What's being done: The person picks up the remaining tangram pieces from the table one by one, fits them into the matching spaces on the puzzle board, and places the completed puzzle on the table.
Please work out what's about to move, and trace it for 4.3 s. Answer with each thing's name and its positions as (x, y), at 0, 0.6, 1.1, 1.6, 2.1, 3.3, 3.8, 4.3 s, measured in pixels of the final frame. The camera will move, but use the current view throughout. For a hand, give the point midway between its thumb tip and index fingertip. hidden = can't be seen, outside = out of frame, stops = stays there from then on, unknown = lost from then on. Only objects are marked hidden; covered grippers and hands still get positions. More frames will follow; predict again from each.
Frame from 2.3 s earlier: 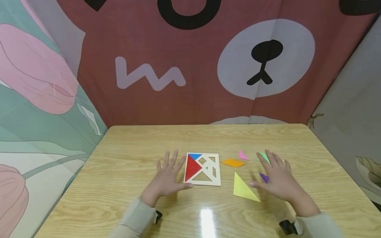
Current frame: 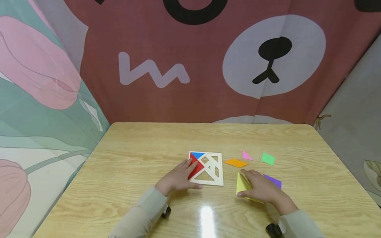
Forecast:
large yellow triangle tangram piece: (243, 188) (243, 188) (243, 188) (243, 188) (242, 188) (243, 194) (238, 192) (232, 186)

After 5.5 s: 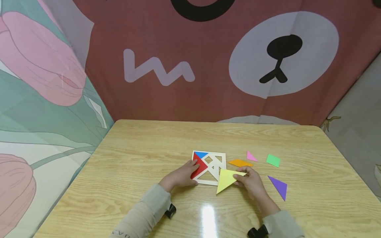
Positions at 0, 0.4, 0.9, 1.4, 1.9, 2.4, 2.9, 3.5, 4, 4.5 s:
large yellow triangle tangram piece: (227, 179) (224, 176) (222, 174) (219, 172) (217, 173) (215, 172) (214, 173) (212, 173) stops
right hand: (237, 174) (234, 172) (231, 172) (229, 171) (227, 171) (223, 171) (222, 173) (221, 173) (220, 174) (219, 174)

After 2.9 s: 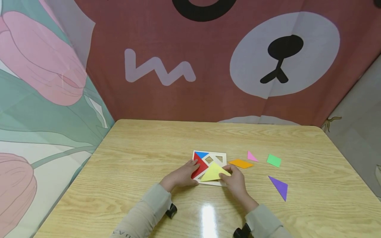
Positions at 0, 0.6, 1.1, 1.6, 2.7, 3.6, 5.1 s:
large yellow triangle tangram piece: (214, 173) (213, 173) (212, 173) (210, 174) (209, 176) stops
right hand: (223, 173) (222, 174) (220, 174) (219, 174) (217, 176) stops

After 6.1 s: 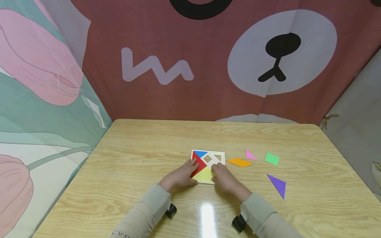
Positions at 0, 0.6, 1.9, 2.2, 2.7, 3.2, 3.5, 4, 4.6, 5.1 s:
right hand: (213, 175) (215, 178) (230, 168) (232, 166) (234, 163) (237, 161) (237, 161) (239, 162) stops

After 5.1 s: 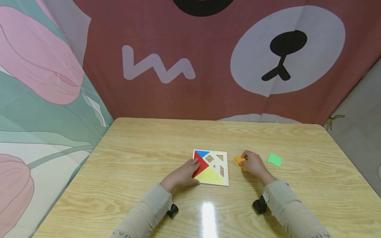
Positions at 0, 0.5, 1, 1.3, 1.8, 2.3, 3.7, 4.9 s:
orange parallelogram tangram piece: (242, 163) (242, 164) (243, 165) (243, 165) (241, 166) (239, 166) (235, 166) (229, 166)
right hand: (243, 162) (243, 160) (242, 159) (241, 159) (239, 157) (238, 157) (234, 157) (228, 156)

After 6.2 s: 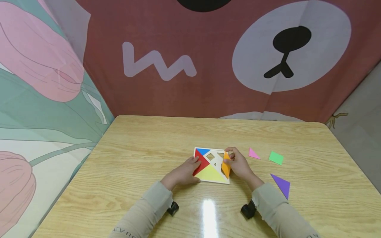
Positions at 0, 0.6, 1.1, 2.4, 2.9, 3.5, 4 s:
right hand: (226, 156) (225, 157) (224, 158) (221, 160) (221, 161) (223, 164) (223, 165)

